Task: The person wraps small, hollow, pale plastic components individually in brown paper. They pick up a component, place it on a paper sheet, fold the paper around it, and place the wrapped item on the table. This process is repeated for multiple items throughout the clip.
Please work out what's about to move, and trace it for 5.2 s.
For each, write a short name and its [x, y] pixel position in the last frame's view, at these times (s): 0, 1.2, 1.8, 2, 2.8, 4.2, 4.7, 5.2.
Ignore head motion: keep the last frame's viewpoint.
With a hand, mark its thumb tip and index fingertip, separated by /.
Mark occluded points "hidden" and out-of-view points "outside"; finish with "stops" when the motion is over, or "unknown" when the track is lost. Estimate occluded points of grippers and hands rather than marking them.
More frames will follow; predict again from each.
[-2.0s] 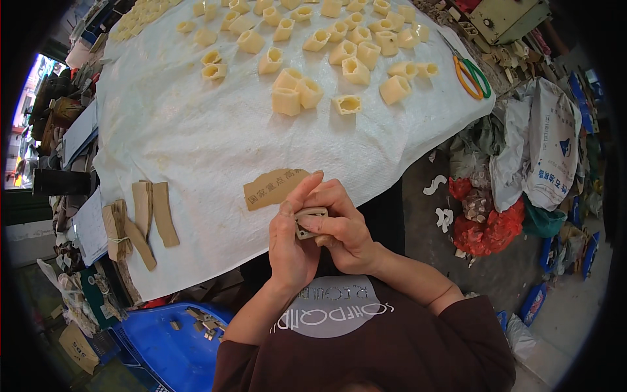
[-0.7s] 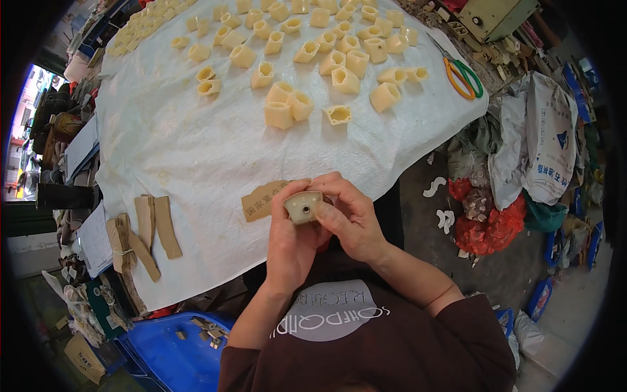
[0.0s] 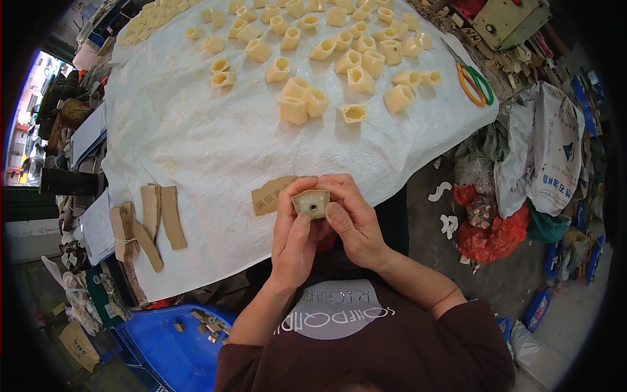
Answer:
paper-wrapped pale plastic component: [312, 204] [333, 230] [330, 220] [330, 220] [286, 213] hidden hidden hidden
brown paper sheet with printed characters: [270, 195] [270, 195] [270, 195] [270, 195] [270, 195] [394, 151] [393, 174] [309, 237]
hollow pale plastic component: [353, 113] [353, 113] [353, 113] [353, 113] [353, 113] [353, 113] [315, 162] [285, 234]
left hand: [300, 210]/[308, 184] [324, 223]/[338, 205] [319, 217]/[333, 199] [324, 217]/[336, 193] [256, 217]/[283, 198] [314, 148]/[331, 118] [308, 164]/[316, 145] [277, 241]/[286, 211]
right hand: [325, 215]/[316, 190] [331, 209]/[318, 218] [339, 207]/[310, 205] [342, 213]/[310, 203] [314, 217]/[301, 193] [405, 141]/[396, 146] [386, 186]/[388, 172] [315, 241]/[325, 237]

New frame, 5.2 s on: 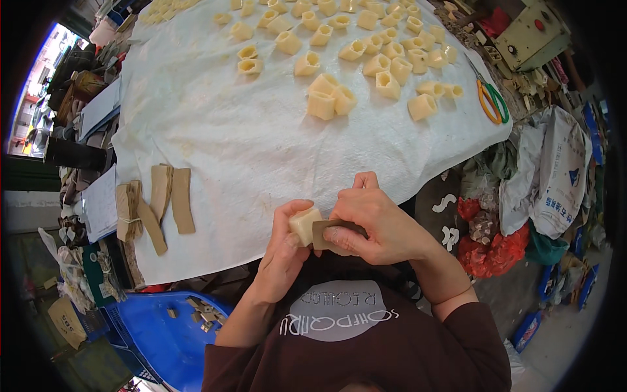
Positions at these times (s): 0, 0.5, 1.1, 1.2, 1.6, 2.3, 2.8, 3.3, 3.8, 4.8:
brown paper sheet with printed characters: [331, 231] [333, 231] [337, 226] [341, 225] [340, 226] [341, 217] [348, 206] [361, 208] [370, 203] [349, 213]
hollow pale plastic component: [306, 225] [308, 234] [312, 235] [314, 230] [321, 231] [319, 219] [314, 213] [324, 236] [333, 221] [328, 213]
left hand: [296, 232]/[306, 203] [301, 239]/[315, 214] [309, 243]/[316, 213] [309, 242]/[311, 204] [318, 240]/[325, 202] [316, 213]/[310, 189] [323, 230]/[307, 194] [332, 256]/[321, 221] [352, 239]/[324, 198] [341, 233]/[323, 201]
right hand: [334, 236]/[344, 233] [334, 237]/[344, 237] [335, 232]/[340, 222] [336, 228]/[343, 213] [341, 231]/[343, 222] [334, 243]/[330, 197] [327, 251]/[322, 222] [355, 224]/[352, 220] [357, 229]/[341, 211] [353, 207]/[359, 202]

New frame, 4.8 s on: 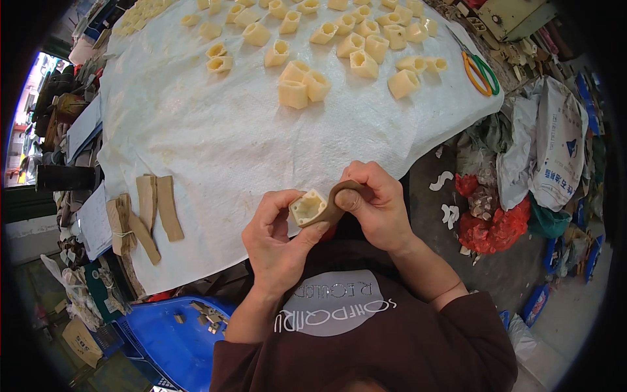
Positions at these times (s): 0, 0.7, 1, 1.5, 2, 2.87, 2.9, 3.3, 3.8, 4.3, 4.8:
brown paper sheet with printed characters: [334, 203] [331, 207] [321, 202] [316, 210] [318, 215] [323, 206] [322, 207] [321, 204] [316, 204] [317, 209] [321, 211]
hollow pale plastic component: [309, 207] [310, 208] [312, 214] [313, 213] [316, 216] [322, 206] [321, 206] [320, 204] [314, 204] [317, 209] [321, 211]
left hand: [326, 226]/[304, 194] [341, 220]/[302, 181] [335, 227]/[310, 190] [332, 225]/[310, 197] [334, 226]/[307, 205] [338, 212]/[312, 203] [339, 211]/[312, 202] [340, 207]/[313, 200] [332, 207]/[305, 201] [334, 214]/[307, 207] [338, 218]/[313, 207]
right hand: [335, 197]/[342, 192] [331, 205]/[339, 198] [326, 217]/[338, 207] [322, 228]/[335, 212] [332, 215]/[341, 213] [343, 197]/[324, 184] [342, 197]/[324, 185] [335, 203]/[321, 186] [317, 224]/[314, 179] [326, 223]/[317, 189] [336, 207]/[324, 195]

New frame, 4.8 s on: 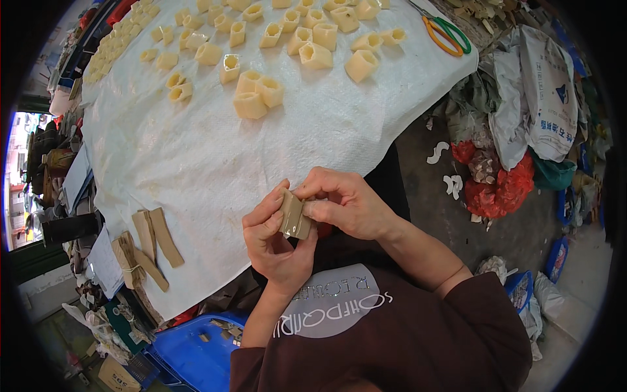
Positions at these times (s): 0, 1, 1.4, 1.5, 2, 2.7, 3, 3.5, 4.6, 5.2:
brown paper sheet with printed characters: [295, 217] [286, 216] [301, 232] [303, 231] [304, 225] [297, 236] [307, 231] [300, 226] [293, 217] [274, 209]
hollow pale plastic component: [295, 217] [300, 213] [296, 218] [298, 217] [296, 215] [293, 225] [301, 222] [296, 215] [291, 206] [273, 207]
left hand: [317, 219]/[282, 216] [291, 237]/[274, 192] [298, 250]/[281, 173] [303, 249]/[288, 177] [299, 226]/[301, 185] [258, 217]/[288, 175] [288, 218]/[301, 178] [307, 241]/[289, 169] [284, 230]/[273, 202] [292, 217]/[250, 177]
right hand: [308, 210]/[295, 201] [319, 195]/[292, 187] [305, 237]/[278, 208] [303, 233]/[278, 206] [305, 213]/[285, 202] [301, 243]/[286, 209] [300, 242]/[284, 208] [300, 224]/[289, 205] [296, 224]/[292, 191] [301, 218]/[275, 197]

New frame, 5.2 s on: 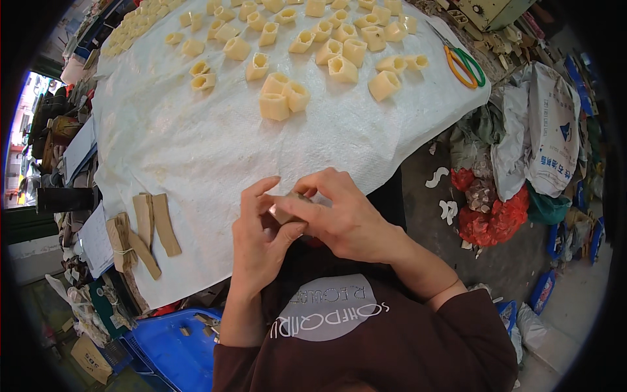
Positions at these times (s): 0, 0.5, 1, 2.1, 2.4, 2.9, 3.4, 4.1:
brown paper sheet with printed characters: [285, 213] [302, 211] [303, 231] [300, 230] [327, 250] [328, 252] [319, 230] [309, 200]
hollow pale plastic component: [284, 211] [293, 199] [298, 218] [299, 220] [323, 240] [326, 246] [323, 232] [309, 213]
left hand: [302, 222]/[263, 178] [289, 214]/[293, 176] [290, 223]/[304, 195] [289, 223]/[302, 206] [310, 235]/[327, 215] [313, 236]/[327, 214] [310, 223]/[326, 203] [284, 197]/[314, 189]
right hand: [309, 225]/[288, 201] [318, 216]/[306, 188] [311, 216]/[309, 201] [321, 210]/[310, 197] [312, 215]/[307, 226] [311, 226]/[311, 233] [324, 216]/[298, 213] [325, 198]/[292, 194]

